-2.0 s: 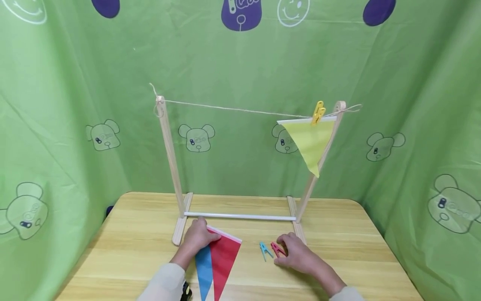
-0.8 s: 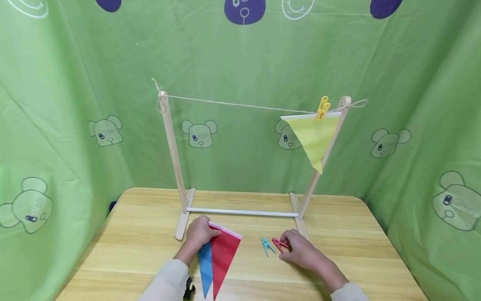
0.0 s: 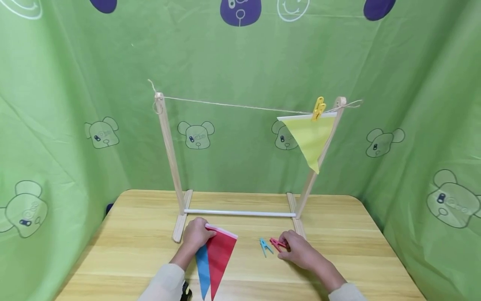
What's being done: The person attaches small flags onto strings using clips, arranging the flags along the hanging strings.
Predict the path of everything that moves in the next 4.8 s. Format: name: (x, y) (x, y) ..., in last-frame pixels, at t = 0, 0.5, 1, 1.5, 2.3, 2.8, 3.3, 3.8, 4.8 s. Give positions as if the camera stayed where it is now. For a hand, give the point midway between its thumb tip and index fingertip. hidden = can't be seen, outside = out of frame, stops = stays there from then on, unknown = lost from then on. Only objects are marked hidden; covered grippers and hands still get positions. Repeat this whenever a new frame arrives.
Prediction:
red triangular flag: (219, 253) (219, 253) (219, 253) (219, 252) (222, 247) (224, 243) (226, 235) (226, 230) (230, 216)
red clothespin: (277, 244) (278, 243) (278, 243) (279, 240) (281, 230) (280, 224) (280, 217) (280, 213) (277, 200)
left hand: (223, 232) (224, 232) (224, 232) (223, 232) (227, 226) (228, 222) (231, 217) (232, 212) (233, 201)
right hand: (290, 248) (290, 248) (290, 248) (291, 244) (293, 233) (293, 227) (293, 220) (293, 214) (291, 202)

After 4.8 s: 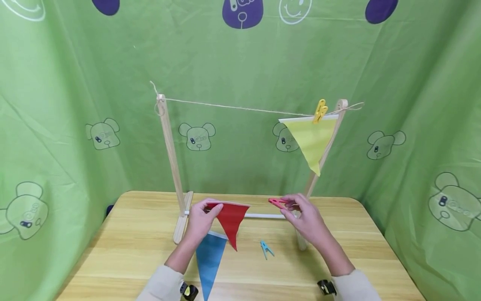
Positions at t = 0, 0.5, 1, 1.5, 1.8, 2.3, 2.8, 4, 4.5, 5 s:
red triangular flag: (231, 218) (235, 212) (239, 205) (242, 198) (243, 195) (243, 189) (244, 183) (247, 165) (250, 157) (252, 151)
red clothespin: (278, 202) (279, 197) (280, 190) (279, 183) (279, 178) (279, 171) (278, 163) (279, 140) (278, 126) (274, 115)
left hand: (234, 203) (237, 197) (241, 190) (243, 185) (242, 181) (242, 174) (243, 168) (244, 148) (246, 141) (247, 134)
right hand: (292, 204) (293, 199) (294, 192) (294, 185) (294, 181) (295, 172) (295, 164) (296, 140) (294, 126) (290, 115)

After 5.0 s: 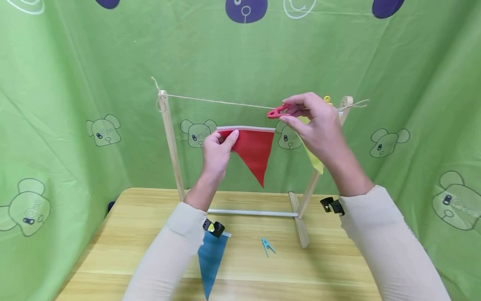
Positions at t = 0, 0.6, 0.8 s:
red clothespin: (278, 112) (276, 100) (275, 98)
right hand: (294, 112) (292, 99) (291, 97)

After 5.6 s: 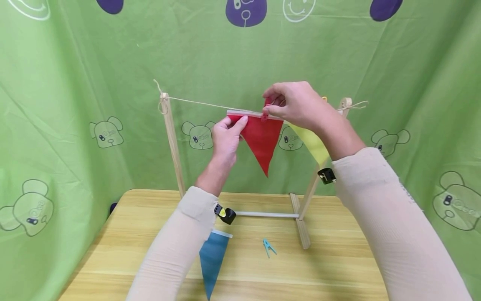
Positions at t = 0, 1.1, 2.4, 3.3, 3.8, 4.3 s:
left hand: (259, 117) (260, 118) (255, 120) (242, 136) (236, 150) (236, 167)
right hand: (277, 107) (276, 109) (280, 108) (301, 126) (300, 153) (293, 175)

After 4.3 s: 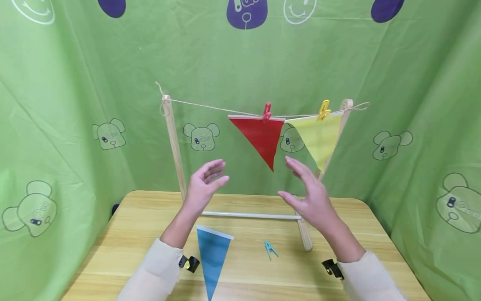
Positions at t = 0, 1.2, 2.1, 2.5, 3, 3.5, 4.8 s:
left hand: (237, 168) (229, 201) (222, 218) (220, 222) (219, 226) (219, 228) (220, 234)
right hand: (294, 176) (281, 220) (279, 239) (278, 245) (278, 251) stops

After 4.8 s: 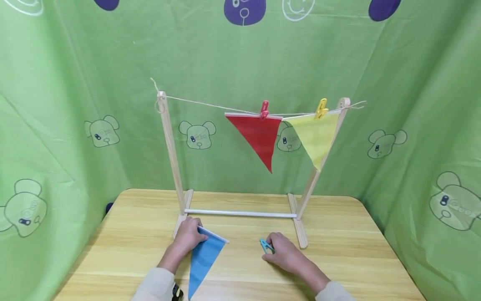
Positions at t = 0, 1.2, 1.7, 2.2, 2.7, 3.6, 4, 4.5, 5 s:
blue triangular flag: (204, 255) (217, 250) (218, 247) (217, 246) (216, 243) (214, 239) (212, 232) (211, 223) (212, 213)
light blue clothespin: (266, 246) (265, 246) (265, 244) (264, 242) (264, 235) (265, 226) (266, 221) (266, 215) (265, 208)
left hand: (216, 233) (218, 231) (219, 228) (220, 227) (220, 224) (219, 218) (217, 213) (217, 205) (217, 195)
right hand: (275, 249) (276, 251) (276, 248) (275, 245) (277, 237) (278, 226) (278, 221) (279, 216) (279, 208)

